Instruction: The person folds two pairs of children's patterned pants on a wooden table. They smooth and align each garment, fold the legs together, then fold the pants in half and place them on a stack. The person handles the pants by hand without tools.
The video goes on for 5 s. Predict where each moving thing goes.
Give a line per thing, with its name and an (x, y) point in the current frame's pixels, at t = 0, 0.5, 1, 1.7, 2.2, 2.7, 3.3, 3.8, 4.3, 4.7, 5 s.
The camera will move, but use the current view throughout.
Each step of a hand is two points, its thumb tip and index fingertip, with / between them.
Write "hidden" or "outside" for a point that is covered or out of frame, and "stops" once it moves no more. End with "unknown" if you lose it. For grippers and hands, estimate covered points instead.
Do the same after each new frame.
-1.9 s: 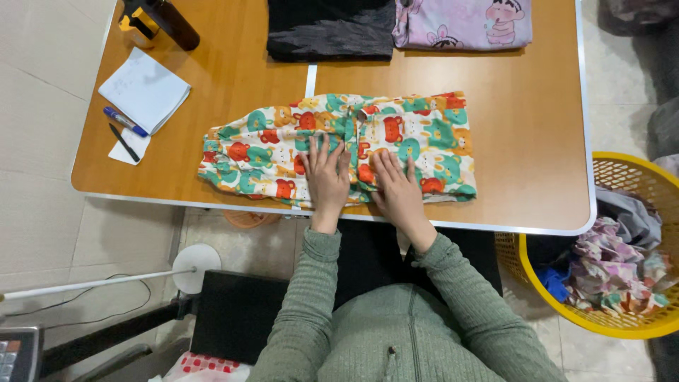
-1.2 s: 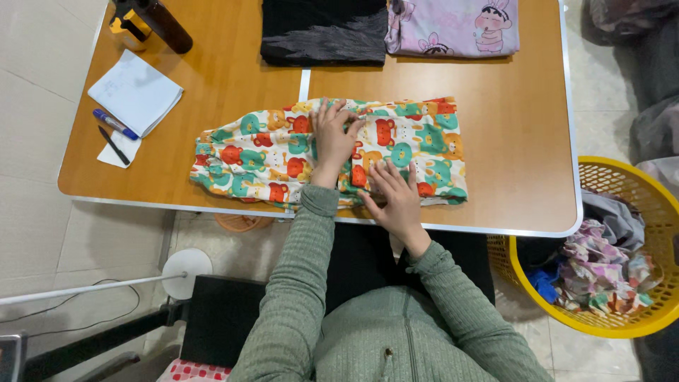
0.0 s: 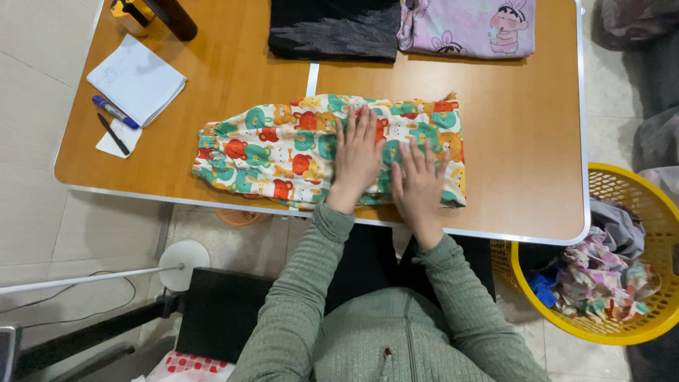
left hand: (385, 139)/(372, 110) (393, 150)/(372, 118) stops
right hand: (394, 166)/(401, 144) (403, 169)/(423, 144) (404, 170)/(424, 144) (404, 170)/(424, 145) (403, 171)/(424, 146) (403, 171)/(423, 145) (404, 171)/(424, 145) (404, 171)/(425, 145) (404, 171)/(425, 145) (408, 171)/(428, 149) (421, 170)/(444, 151)

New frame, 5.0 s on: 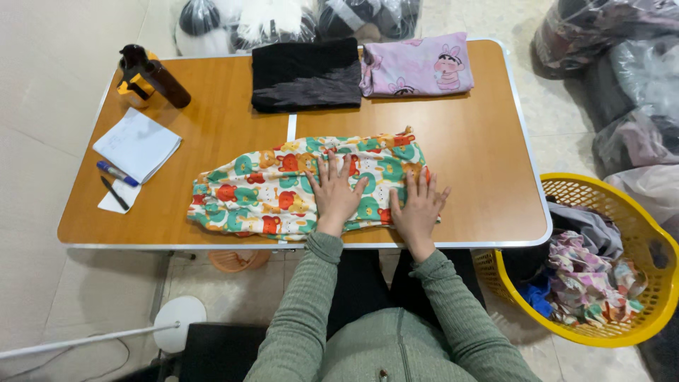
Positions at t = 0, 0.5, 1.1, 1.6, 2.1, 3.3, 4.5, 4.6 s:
green and orange animal-print pants: (313, 188) (325, 189) (322, 183) (339, 178) (346, 178) (346, 178) (348, 180) (353, 182)
left hand: (365, 178)/(346, 154) (377, 177)/(358, 152) (379, 174)/(358, 151) (394, 173)/(374, 148) (399, 171)/(379, 147) (398, 171)/(379, 146) (400, 173)/(380, 149) (404, 174)/(383, 150)
right hand: (393, 191)/(410, 172) (404, 190)/(423, 169) (428, 189)/(454, 180) (447, 191)/(459, 189) (444, 197)/(474, 182) (444, 195)/(472, 182) (458, 192)/(471, 179) (463, 192)/(475, 179)

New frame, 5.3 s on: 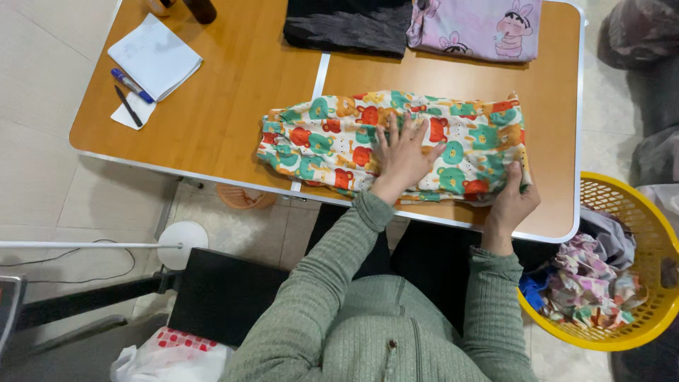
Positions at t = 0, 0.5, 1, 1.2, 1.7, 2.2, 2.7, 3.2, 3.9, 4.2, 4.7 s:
green and orange animal-print pants: (395, 146) (392, 148) (325, 141) (328, 139) (339, 142) (400, 147) (400, 150) (399, 149) (405, 149) (409, 155) (413, 145)
left hand: (443, 146)/(425, 118) (306, 123)/(283, 104) (206, 138)/(202, 133) (243, 133)/(230, 125) (306, 131)/(285, 109) (377, 135)/(362, 109) (385, 138)/(373, 113) (385, 139)/(374, 113) (369, 134)/(356, 113) (361, 138)/(330, 125) (374, 118)/(345, 105)
right hand: (518, 165)/(511, 161) (485, 132)/(490, 110) (246, 166)/(255, 124) (301, 152)/(307, 123) (330, 157)/(345, 127) (399, 165)/(427, 138) (406, 167)/(436, 143) (407, 169)/(436, 146) (408, 171)/(438, 147) (416, 172)/(448, 149) (453, 136)/(486, 123)

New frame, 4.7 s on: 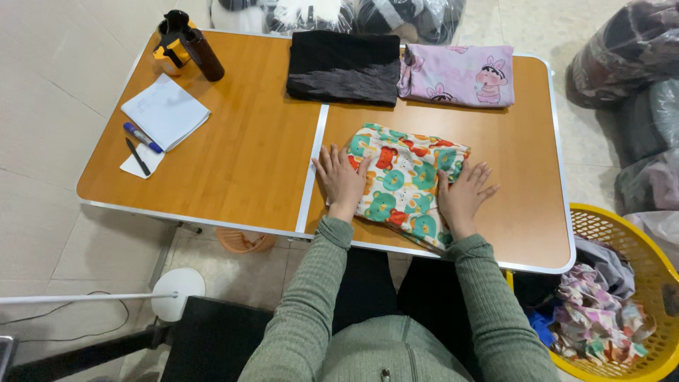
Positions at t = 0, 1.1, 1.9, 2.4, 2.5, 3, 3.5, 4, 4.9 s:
green and orange animal-print pants: (405, 184) (385, 160) (359, 99) (341, 71) (339, 73) (362, 57) stops
left hand: (368, 159)/(341, 148) (340, 122)/(314, 111) (306, 63)/(296, 52) (327, 59)/(310, 41) (324, 64)/(306, 45) (369, 131)/(353, 108) (409, 175)/(398, 149) (460, 210)/(443, 175) (575, 232)/(584, 190)
right hand: (441, 174)/(470, 161) (416, 131)/(449, 119) (397, 64)/(403, 52) (349, 75)/(360, 56) (354, 75)/(366, 55) (380, 143)/(395, 117) (451, 209)/(474, 186) (500, 232)/(528, 214) (565, 234)/(611, 229)

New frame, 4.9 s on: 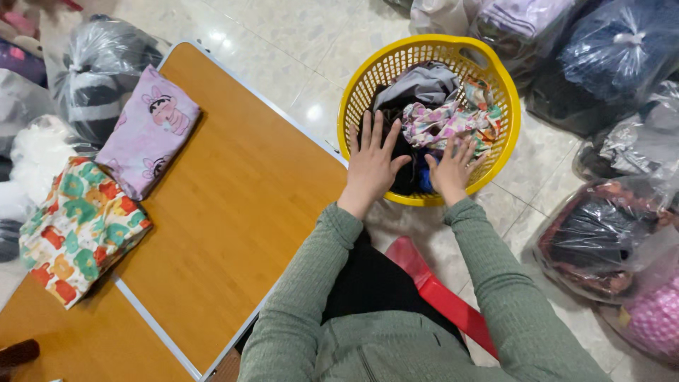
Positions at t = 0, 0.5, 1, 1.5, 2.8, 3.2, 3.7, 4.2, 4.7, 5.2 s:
pink, yellow and blue patterned pants: (437, 124) (443, 123) (470, 139) (486, 108) (364, 161) (337, 162) (324, 171) (329, 167) (248, 198) (241, 198)
pink patterned garment: hidden hidden hidden hidden (493, 173) (479, 185) (458, 189) (484, 138) (358, 146) (350, 150)
left hand: (409, 158)/(396, 120) (418, 158)/(399, 121) (432, 159)/(414, 119) (355, 136)/(320, 110) (341, 157)/(347, 141) (293, 160)/(294, 140) (265, 173)/(268, 154) (255, 179)/(254, 161) (154, 235)/(126, 205) (270, 198)/(249, 170)
right hand: (426, 155)/(456, 133) (410, 145)/(415, 116) (493, 125)/(482, 125) (506, 92)/(479, 105) (455, 145)/(456, 134) (442, 119)/(451, 106) (457, 117)/(454, 111) (438, 96)/(456, 111) (305, 149)/(315, 121) (316, 177)/(326, 142)

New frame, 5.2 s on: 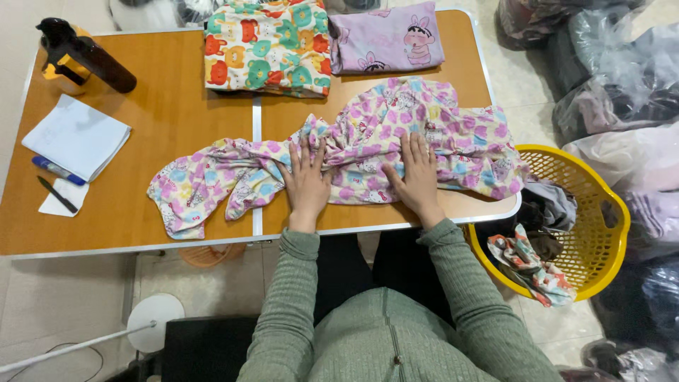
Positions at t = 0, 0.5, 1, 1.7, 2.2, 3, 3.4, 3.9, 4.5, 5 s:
pink, yellow and blue patterned pants: (308, 164) (308, 163) (310, 167) (317, 175) (320, 174) (332, 154) (315, 159) (323, 153) (331, 151) (349, 161)
pink patterned garment: (430, 149) (435, 149) (446, 160) (445, 170) (450, 164) (431, 183) (423, 191) (448, 187) (630, 232) (613, 240)
left hand: (333, 173)/(322, 139) (328, 167)/(324, 144) (309, 164)/(310, 148) (353, 184)/(355, 164) (423, 207)/(426, 174) (233, 141)/(243, 127) (347, 159)/(331, 124) (347, 147)/(324, 121) (367, 158)/(345, 125) (333, 167)/(306, 137)
right hand: (387, 166)/(407, 134) (404, 160)/(426, 138) (413, 161)/(429, 141) (444, 179)/(467, 156) (452, 161)/(470, 140) (535, 166)/(554, 133) (414, 182)/(467, 148) (468, 195)/(479, 157) (574, 193)/(633, 179) (419, 162)/(425, 143)

